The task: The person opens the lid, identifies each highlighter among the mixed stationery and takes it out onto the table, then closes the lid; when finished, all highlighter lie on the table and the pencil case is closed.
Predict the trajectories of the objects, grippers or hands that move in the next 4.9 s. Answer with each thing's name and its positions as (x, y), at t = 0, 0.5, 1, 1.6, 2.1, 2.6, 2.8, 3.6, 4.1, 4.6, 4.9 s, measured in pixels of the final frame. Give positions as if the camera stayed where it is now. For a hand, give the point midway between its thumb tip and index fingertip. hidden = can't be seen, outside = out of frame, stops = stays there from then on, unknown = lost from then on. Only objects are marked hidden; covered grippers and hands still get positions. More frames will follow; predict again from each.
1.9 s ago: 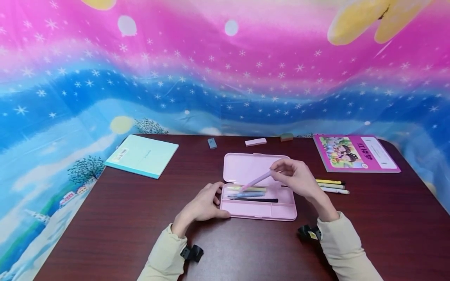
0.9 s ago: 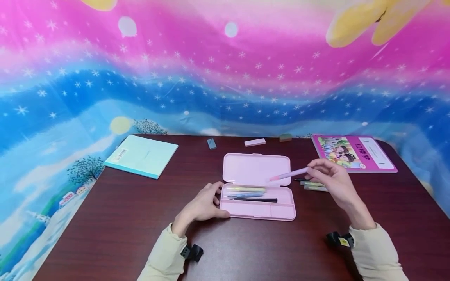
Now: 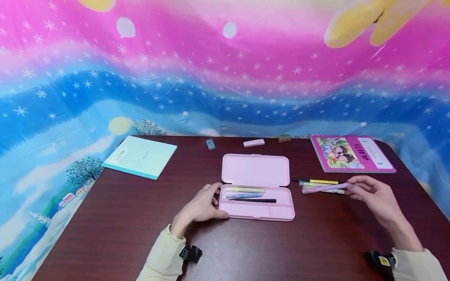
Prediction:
right hand: (343, 184) (348, 189) (343, 196) (342, 197) (342, 177) (314, 168) (296, 172) (267, 183) (266, 195) (266, 203) (267, 202)

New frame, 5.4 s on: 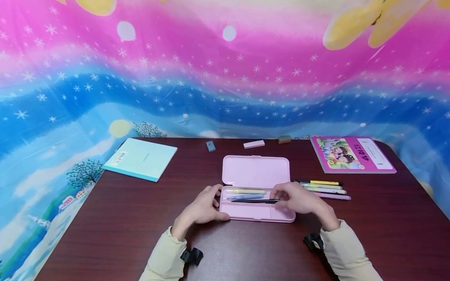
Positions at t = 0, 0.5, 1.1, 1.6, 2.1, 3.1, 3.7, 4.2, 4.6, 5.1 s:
black pen: (257, 201) (258, 195) (270, 181) (295, 175) (323, 186) (328, 199) stops
right hand: (269, 202) (273, 191) (284, 173) (315, 169) (342, 181) (347, 201) (346, 196) (322, 169) (275, 179) (256, 183)

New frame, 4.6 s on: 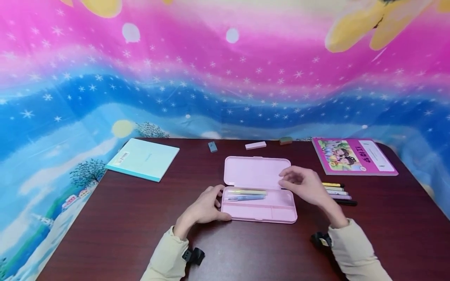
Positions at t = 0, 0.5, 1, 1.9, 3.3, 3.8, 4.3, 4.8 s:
blue highlighter: (247, 197) (247, 197) (247, 197) (247, 199) (258, 177) (291, 181) (320, 196) (329, 203)
right hand: (277, 179) (258, 184) (256, 195) (259, 200) (272, 174) (307, 178) (340, 192) (349, 202)

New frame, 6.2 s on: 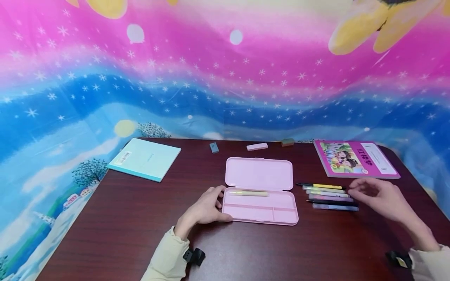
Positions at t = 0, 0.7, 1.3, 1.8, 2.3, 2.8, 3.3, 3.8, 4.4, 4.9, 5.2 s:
pale yellow highlighter: (250, 193) (250, 193) (250, 193) (250, 193) (249, 193) (252, 197) (250, 195) (249, 191) (255, 178) (280, 171) (305, 180)
right hand: (345, 191) (286, 187) (263, 183) (260, 194) (261, 194) (265, 201) (264, 196) (262, 188) (268, 173) (297, 168) (322, 177)

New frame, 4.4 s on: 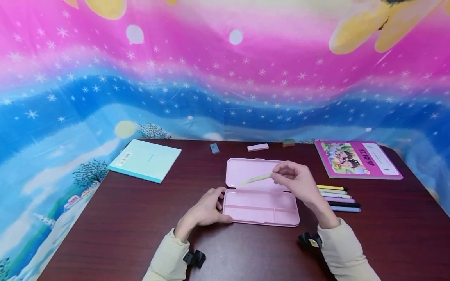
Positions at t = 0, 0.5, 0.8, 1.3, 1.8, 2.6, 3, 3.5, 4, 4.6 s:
pale yellow highlighter: (256, 179) (281, 171) (306, 181) (334, 206) (341, 212) (340, 214) (334, 213) stops
right hand: (269, 173) (298, 168) (323, 178) (354, 200) (360, 208) (358, 215) (351, 195) (302, 173) (287, 167) unknown

